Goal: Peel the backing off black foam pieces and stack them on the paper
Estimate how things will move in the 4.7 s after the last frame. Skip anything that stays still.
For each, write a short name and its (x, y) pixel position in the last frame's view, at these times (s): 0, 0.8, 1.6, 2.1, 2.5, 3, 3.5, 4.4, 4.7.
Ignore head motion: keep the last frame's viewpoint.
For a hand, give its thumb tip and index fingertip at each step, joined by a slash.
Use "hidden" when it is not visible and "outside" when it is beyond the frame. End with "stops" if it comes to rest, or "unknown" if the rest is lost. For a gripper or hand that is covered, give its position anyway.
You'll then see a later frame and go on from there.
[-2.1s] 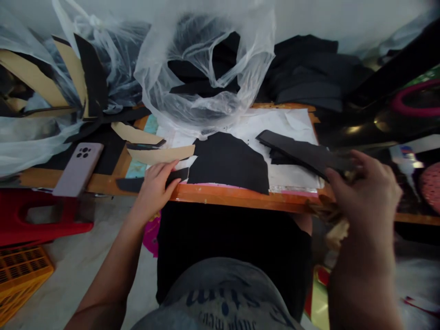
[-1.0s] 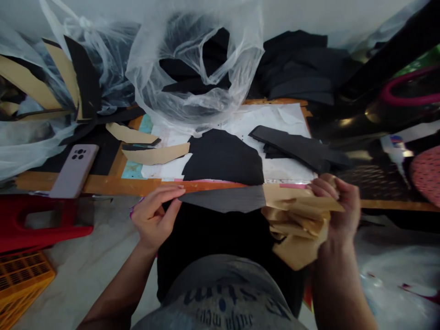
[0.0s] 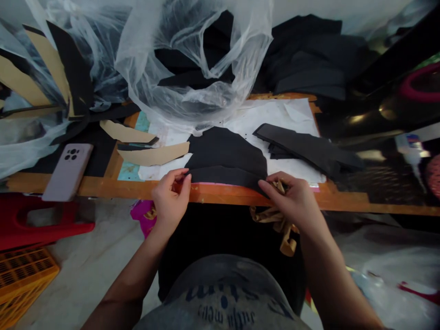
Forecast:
crumpled tan backing paper bunch: (280, 222) (280, 217) (289, 226) (278, 224) (336, 221) (269, 238) (230, 252) (263, 249) (282, 247)
black foam strip: (225, 175) (226, 174) (228, 173) (225, 178) (290, 137) (289, 149) stops
black foam strip: (154, 156) (154, 156) (154, 156) (154, 156) (157, 153) (156, 158) (190, 205) (208, 203) (162, 238)
black fabric piece: (225, 170) (225, 170) (225, 170) (225, 178) (294, 132) (300, 147) hidden hidden hidden
left hand: (188, 175)/(187, 170) (190, 173)/(190, 169) (194, 177)/(191, 173) (196, 187)/(188, 169) (167, 155)/(165, 145) (166, 163)/(168, 156) (190, 206)/(200, 197) (172, 200)/(173, 199) (167, 181)/(167, 175)
right hand: (259, 181)/(264, 187) (254, 175)/(262, 185) (263, 188)/(272, 189) (262, 184)/(264, 186) (325, 169)/(329, 172) (245, 191)/(247, 198) (205, 214)/(212, 215) (282, 196)/(285, 206) (275, 204)/(279, 203)

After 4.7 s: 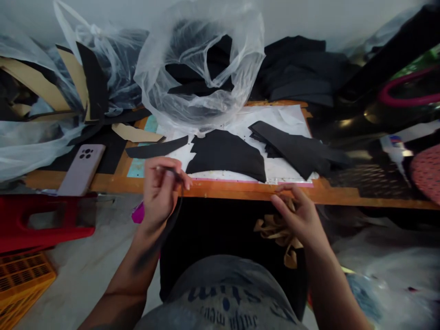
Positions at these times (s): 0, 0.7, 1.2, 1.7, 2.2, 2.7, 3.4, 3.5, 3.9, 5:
crumpled tan backing paper bunch: (278, 234) (242, 224) (229, 238) (242, 248) (244, 257) (256, 240) (249, 224) (248, 225) (258, 217) (264, 202)
black foam strip: (172, 220) (202, 190) (197, 183) (202, 197) (225, 231) (209, 213) (219, 170) (215, 167) (216, 164) (224, 165)
left hand: (176, 171)/(176, 166) (187, 149)/(173, 143) (173, 153)/(158, 146) unknown
right hand: (271, 195)/(276, 195) (227, 218)/(231, 211) (225, 221)/(224, 224) (231, 225)/(241, 229) (235, 228)/(243, 228) (271, 192)/(272, 208) (250, 207)/(253, 211) (249, 206)/(248, 198) (258, 180)/(258, 184) (262, 169)/(264, 174)

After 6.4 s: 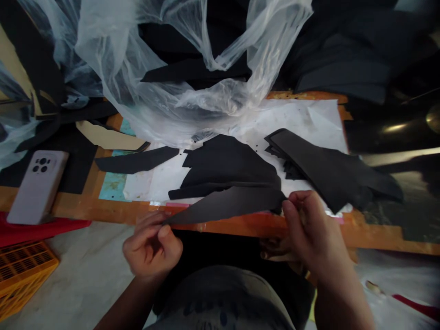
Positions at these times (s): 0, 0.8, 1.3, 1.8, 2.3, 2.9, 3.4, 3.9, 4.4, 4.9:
crumpled tan backing paper bunch: (283, 251) (311, 301) (318, 301) (293, 264) (288, 275) (285, 273) (359, 292) (340, 282) (356, 275) outside
black foam strip: (225, 204) (231, 227) (241, 181) (234, 162) (228, 202) (226, 203) (228, 201) (232, 200) (307, 162) (312, 169)
black foam strip: (137, 161) (137, 161) (137, 161) (137, 161) (137, 161) (137, 161) (137, 161) (137, 161) (135, 162) (218, 252)
black fabric piece: (217, 187) (217, 187) (228, 199) (228, 192) (227, 204) (227, 208) (227, 208) (233, 209) (326, 162) (370, 186)
left hand: (169, 216)/(158, 225) (173, 233)/(166, 234) (202, 227)/(199, 206) (198, 204)/(192, 187) (182, 206)/(178, 208) (181, 208)/(177, 210) (187, 204)/(170, 191) (202, 220)/(196, 192) (149, 163)/(154, 146) (222, 250)/(246, 236)
right hand: (284, 203)/(286, 205) (298, 257)/(305, 266) (312, 239)/(316, 224) (277, 217)/(275, 195) (281, 221)/(285, 225) (274, 218)/(275, 224) (269, 215)/(283, 222) (262, 215)/(269, 201) (355, 197)/(364, 186) (248, 272)/(267, 273)

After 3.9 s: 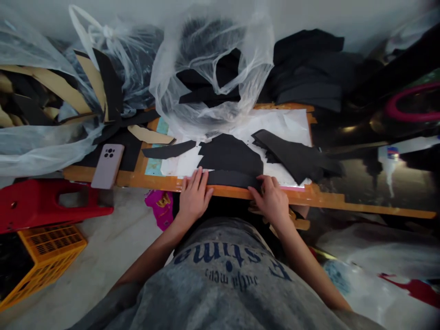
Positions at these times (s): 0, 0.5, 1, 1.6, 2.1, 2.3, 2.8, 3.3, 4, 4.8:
crumpled tan backing paper bunch: (296, 220) (304, 214) (254, 223) (258, 234) (249, 229) (248, 231) (256, 228) hidden hidden hidden
black foam strip: (232, 179) (280, 151) (280, 155) stops
black foam strip: (169, 150) (169, 152) (223, 194) (230, 200) (229, 211) (228, 213) (215, 200) (216, 190) (233, 166) (230, 165)
black fabric piece: (232, 181) (285, 148) (291, 154) hidden hidden hidden hidden hidden hidden hidden
left hand: (212, 189)/(209, 171) (179, 152)/(181, 141) (225, 194)/(237, 182) (231, 200)/(245, 191) (228, 199)/(242, 189) (234, 205)/(250, 200) (188, 184)/(193, 183) (199, 172)/(199, 168) (207, 161)/(205, 161) (206, 159)/(204, 161)
right hand: (252, 186)/(257, 178) (303, 169)/(310, 163) (237, 197)/(248, 204) (242, 206)/(241, 208) (238, 206)/(242, 209) (235, 207)/(245, 208) (250, 215)/(254, 221) (220, 212)/(217, 206) (260, 174)/(260, 175) (254, 170)/(258, 162)

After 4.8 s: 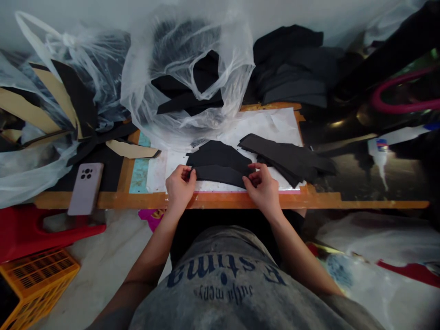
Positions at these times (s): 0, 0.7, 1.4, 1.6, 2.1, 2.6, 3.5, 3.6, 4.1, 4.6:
black foam strip: (220, 174) (218, 189) (218, 188) (217, 187) (217, 188) (221, 188) (204, 191) (208, 191) (241, 175) (279, 157)
black fabric piece: (220, 170) (220, 184) (219, 184) (218, 184) (217, 185) (222, 185) (206, 187) (211, 186) (244, 170) (281, 152)
left hand: (193, 170)/(192, 172) (191, 194)/(187, 196) (192, 196)/(189, 199) (192, 194)/(189, 197) (191, 195)/(189, 198) (198, 195)/(188, 196) (169, 196)/(167, 190) (201, 193)/(198, 185) (189, 197)/(198, 187) (129, 165)/(129, 156)
right hand: (245, 178)/(248, 168) (246, 189)/(244, 176) (245, 182)/(243, 167) (245, 183)/(242, 168) (243, 182)/(239, 168) (254, 178)/(249, 174) (221, 185)/(215, 177) (211, 189)/(205, 180) unknown

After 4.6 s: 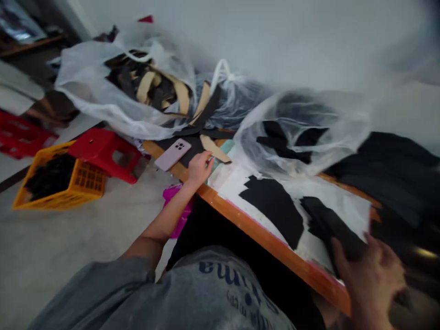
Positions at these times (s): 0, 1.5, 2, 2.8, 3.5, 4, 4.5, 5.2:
tan-backed foam strip: (214, 148) (218, 183) (228, 191) (232, 196) (253, 218) (265, 248) (271, 244) (254, 236)
stack of layered black foam pieces: (331, 234) (347, 221) (384, 198) (382, 195) (412, 219) stops
left hand: (213, 159)/(215, 153) (233, 188)/(245, 186) (234, 195)/(249, 190) (240, 202)/(255, 198) (279, 225)/(290, 224) (275, 229)/(275, 232) (283, 234)/(288, 238) (277, 238)/(298, 236)
right hand: (336, 240)/(367, 229) (369, 248)/(379, 219) (392, 223)/(410, 204) (372, 203)/(399, 192) (293, 244)/(289, 242) (308, 251)/(299, 251) (310, 245)/(299, 246) (289, 245)/(289, 246)

